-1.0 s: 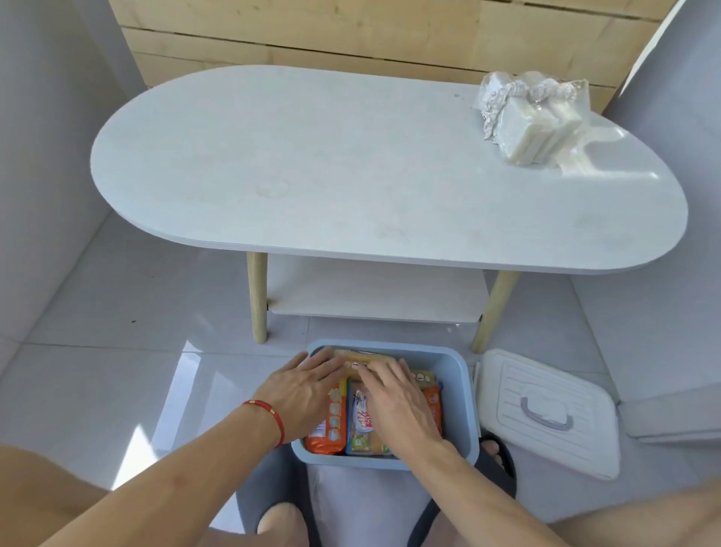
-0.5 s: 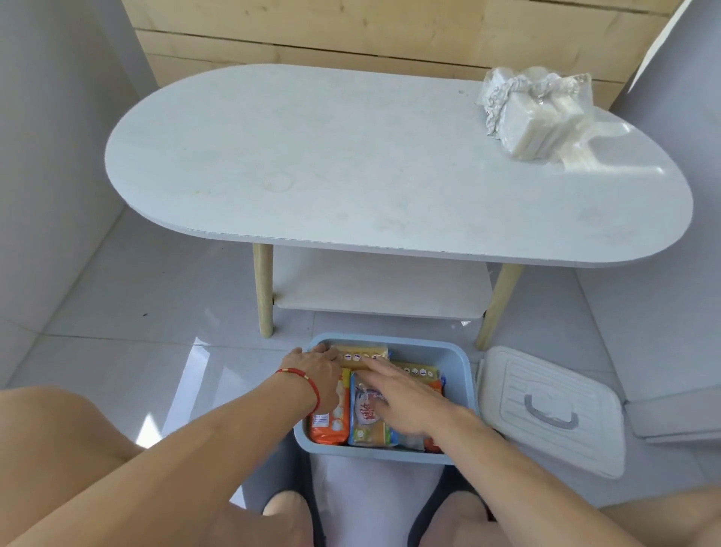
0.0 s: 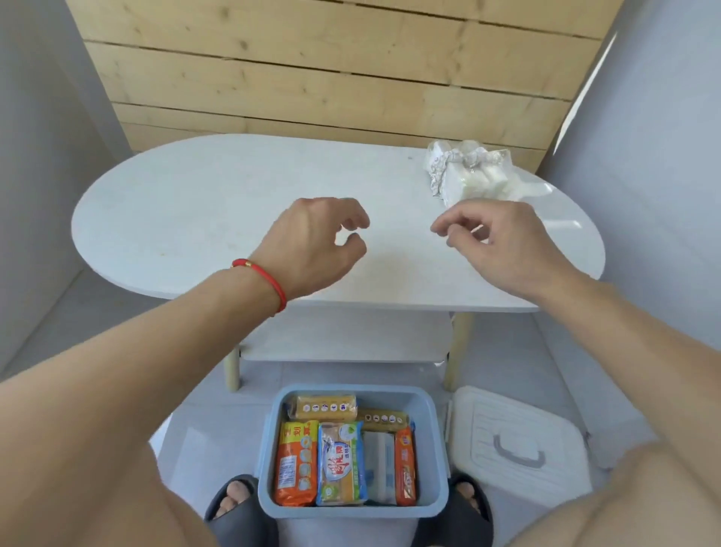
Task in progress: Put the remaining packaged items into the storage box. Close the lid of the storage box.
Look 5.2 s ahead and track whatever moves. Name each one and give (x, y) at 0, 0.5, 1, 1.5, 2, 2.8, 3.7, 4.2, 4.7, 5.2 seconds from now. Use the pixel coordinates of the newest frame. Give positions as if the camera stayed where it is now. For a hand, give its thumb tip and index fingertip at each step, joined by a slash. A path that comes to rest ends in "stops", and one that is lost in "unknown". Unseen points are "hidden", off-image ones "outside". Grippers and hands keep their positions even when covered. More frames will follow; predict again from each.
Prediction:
white packs in clear plastic wrap: (470, 174) (461, 178) (445, 253) (410, 426) (388, 431) (387, 426) (387, 426) hidden hidden hidden
white storage box lid with grey handle: (519, 448) (519, 448) (519, 448) (519, 448) (519, 448) (521, 441) (474, 421) (351, 446) stops
left hand: (354, 233)/(365, 225) (379, 240)/(373, 215) (362, 259)/(373, 229) (343, 426)/(348, 403) (298, 440)/(308, 405) (474, 433)/(465, 421) (429, 401)/(419, 406) (267, 457)/(263, 459) (270, 436)/(277, 449) (279, 443)/(269, 455)
right hand: (454, 230)/(435, 231) (429, 172)/(480, 157) (413, 264)/(466, 228) (387, 427)/(433, 392) (364, 441)/(412, 405) (543, 456)/(570, 477) (555, 447)/(553, 467) (437, 437)/(441, 445) (431, 446)/(431, 451) (439, 442)/(448, 435)

